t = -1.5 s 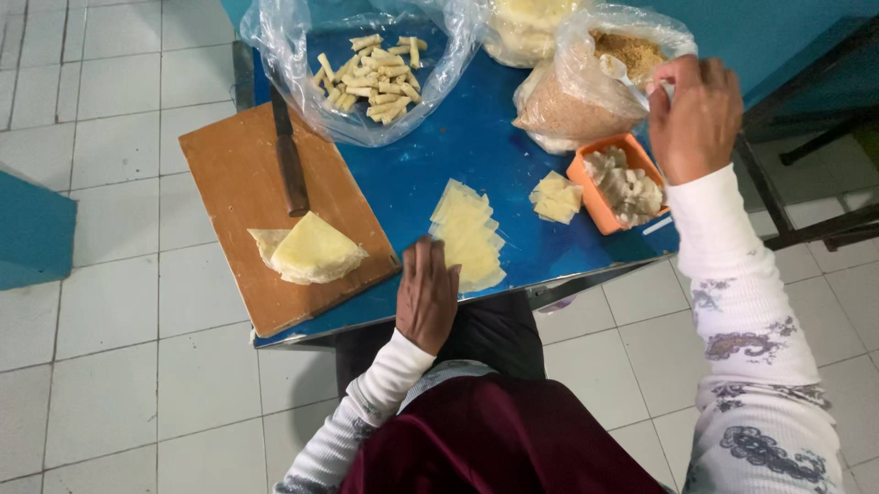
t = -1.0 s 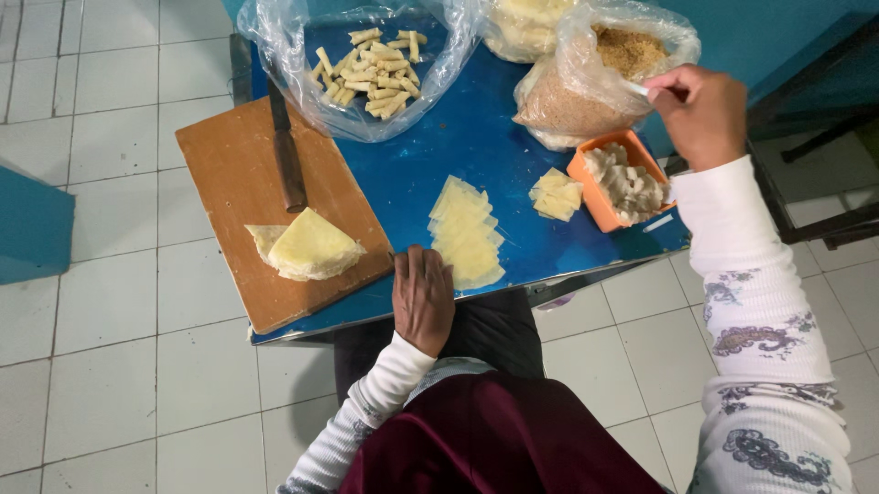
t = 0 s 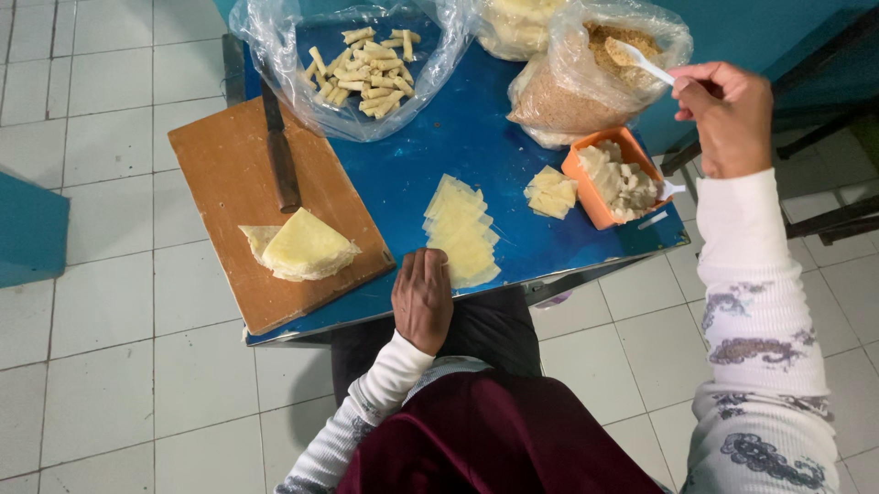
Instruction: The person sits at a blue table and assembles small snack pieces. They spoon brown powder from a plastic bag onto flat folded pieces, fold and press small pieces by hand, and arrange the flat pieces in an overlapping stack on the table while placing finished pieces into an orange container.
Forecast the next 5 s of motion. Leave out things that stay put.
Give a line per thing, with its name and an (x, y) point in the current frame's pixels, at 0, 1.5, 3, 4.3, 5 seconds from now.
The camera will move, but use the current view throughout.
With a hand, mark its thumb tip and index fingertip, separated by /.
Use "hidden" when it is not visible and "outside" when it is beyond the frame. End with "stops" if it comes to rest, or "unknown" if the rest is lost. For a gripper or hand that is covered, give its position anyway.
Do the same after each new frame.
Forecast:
white plastic spoon: (643, 62) (653, 62) (642, 82) stops
left hand: (442, 265)/(440, 260) (450, 269)/(439, 238) (467, 287)/(465, 266) (459, 255)/(456, 258) (471, 303)/(465, 265)
right hand: (672, 76)/(668, 63) (692, 92)/(682, 75) (484, 259)/(485, 253) (475, 263)/(472, 251) (485, 240)/(455, 211)

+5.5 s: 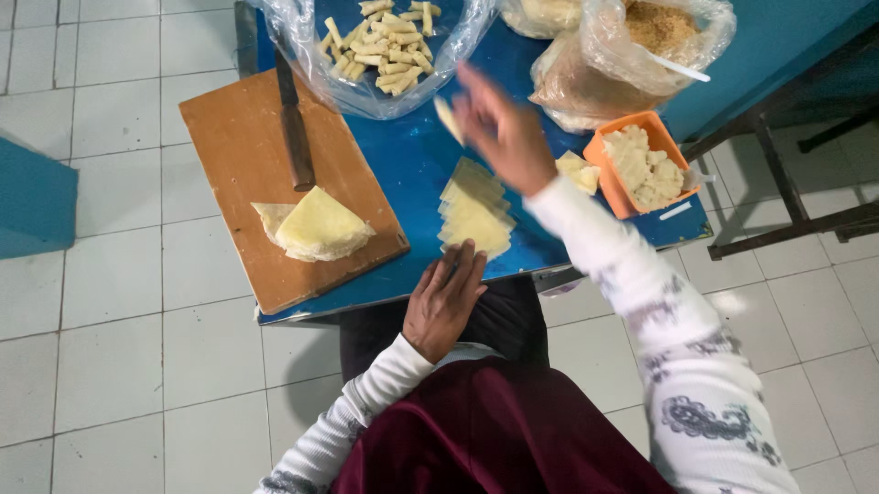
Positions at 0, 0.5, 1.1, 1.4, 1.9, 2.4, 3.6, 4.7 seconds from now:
white plastic spoon: (674, 65) (670, 70) (669, 53) (678, 45) (495, 235) (491, 245) (664, 75) (664, 75)
left hand: (480, 287)/(480, 251) (458, 266)/(448, 244) (451, 250)/(448, 248) (453, 251)/(451, 249) (447, 254)/(442, 229) (457, 250)/(444, 216) (462, 254)/(463, 235) (464, 233)/(461, 232)
right hand: (448, 109)/(454, 52) (674, 67)/(676, 60) (695, 56)/(687, 42) (711, 62)/(706, 48) (531, 237)/(526, 231) (538, 249)/(530, 242) (505, 246)/(510, 235) (484, 236)/(481, 228)

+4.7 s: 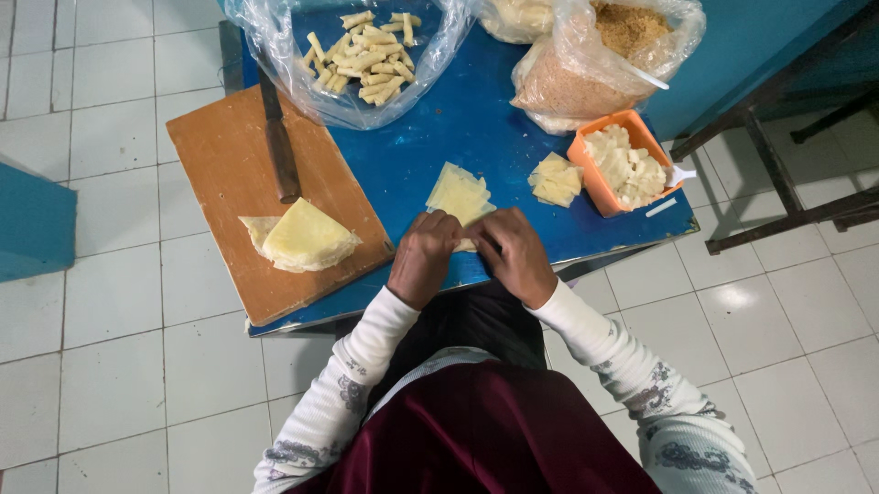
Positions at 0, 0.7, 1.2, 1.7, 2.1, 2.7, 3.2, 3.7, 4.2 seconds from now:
thin yellow pastry wrapper: (466, 239) (463, 240) (461, 238) (461, 238) (459, 235) (463, 238) (461, 216) hidden hidden
left hand: (455, 237)/(452, 236) (455, 241)/(455, 244) (444, 243)/(454, 231) (439, 247)/(457, 232) (437, 257)/(448, 250) (456, 234)/(449, 235) (447, 274)/(462, 242) (444, 275)/(464, 243) (446, 249)/(431, 245)
right hand: (475, 240)/(471, 232) (469, 249)/(471, 237) (471, 239)/(468, 229) (471, 239)/(469, 231) (468, 238)/(467, 232) (483, 257)/(466, 230) (481, 207)/(443, 174) (462, 47)/outside (651, 71)/(654, 69)

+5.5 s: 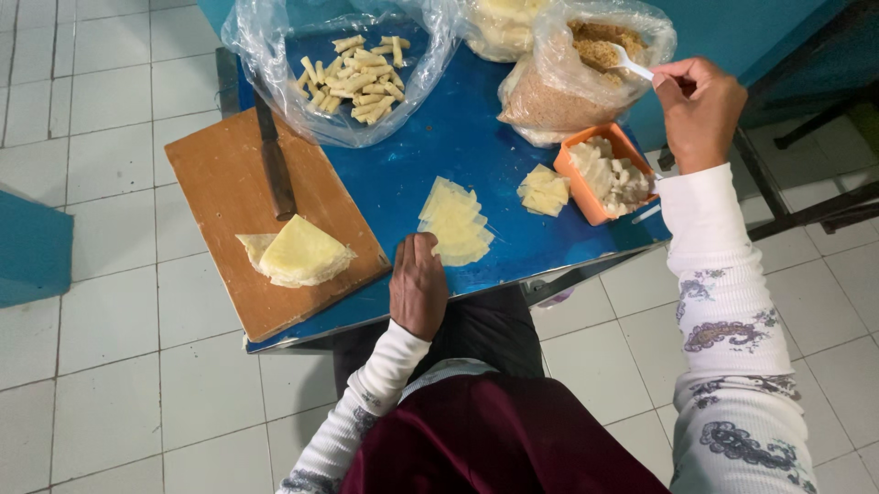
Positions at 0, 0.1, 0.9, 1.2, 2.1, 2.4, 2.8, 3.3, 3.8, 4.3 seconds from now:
white plastic spoon: (633, 66) (632, 69) (505, 202) (474, 243) (606, 58) (610, 70) stops
left hand: (433, 259)/(432, 241) (433, 259)/(431, 238) (433, 258)/(427, 236) (438, 255)/(429, 231) (443, 264)/(442, 233) (444, 259)/(443, 235) (443, 258)/(446, 242) (447, 248)/(449, 247) (451, 256)/(453, 244) (447, 234)/(446, 237)
right hand: (657, 69)/(654, 60) (653, 73)/(651, 66) (546, 205)/(542, 201) (508, 247)/(507, 241) (628, 33)/(635, 21) (506, 259)/(490, 252) (481, 268)/(482, 242) (470, 245)/(469, 241) (462, 252)/(462, 240) (460, 242)/(460, 235)

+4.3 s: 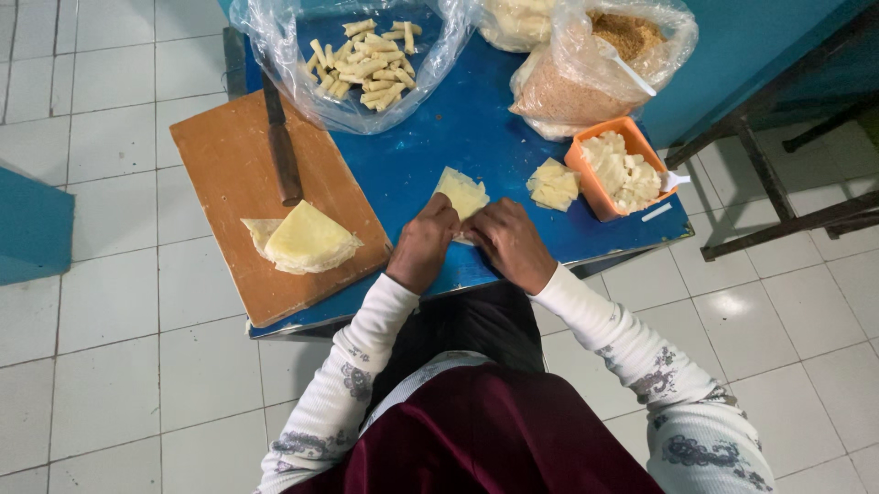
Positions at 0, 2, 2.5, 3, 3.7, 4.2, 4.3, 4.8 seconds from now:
white plastic spoon: (628, 70) (628, 70) (628, 70) (628, 70) (635, 61) (627, 68) (624, 94) (624, 84)
left hand: (453, 225)/(451, 228) (586, 29)/(532, 35) outside (482, 196)/(478, 157) (446, 241)/(429, 217) (449, 241)/(433, 223) (449, 242)/(433, 223) (442, 239)/(429, 232)

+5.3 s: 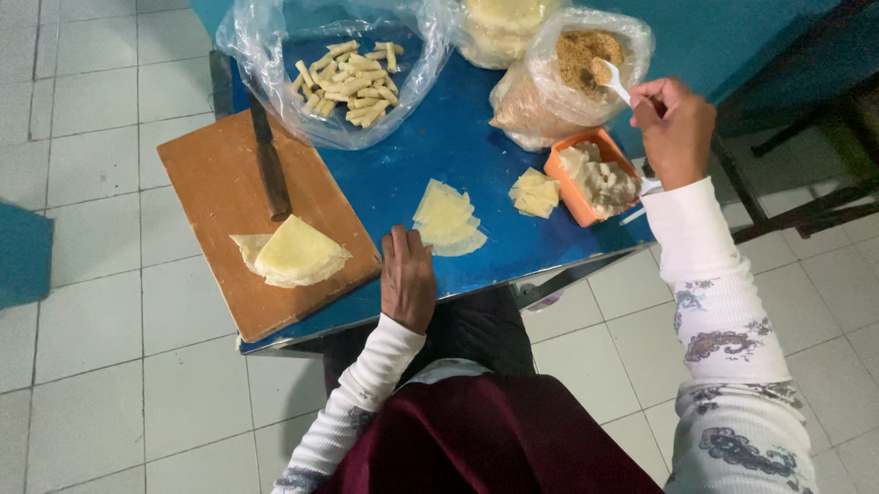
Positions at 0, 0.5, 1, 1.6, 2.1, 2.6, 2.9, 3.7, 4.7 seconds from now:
white plastic spoon: (615, 82) (613, 85) (490, 218) (468, 239) (592, 71) (594, 88) stops
left hand: (428, 249)/(418, 242) (430, 251)/(418, 242) (424, 249)/(416, 240) (410, 253)/(413, 244) (433, 239)/(433, 240) (447, 259)/(442, 234) (449, 259)/(446, 230) (453, 263)/(447, 234) (447, 234)/(445, 232)
right hand: (629, 88)/(628, 85) (632, 95)/(630, 92) (519, 222)/(511, 219) (511, 252)/(495, 239) (608, 71)/(604, 73) (482, 243)/(488, 231) (481, 239)/(487, 229) (469, 249)/(469, 242) (461, 238)/(455, 229)

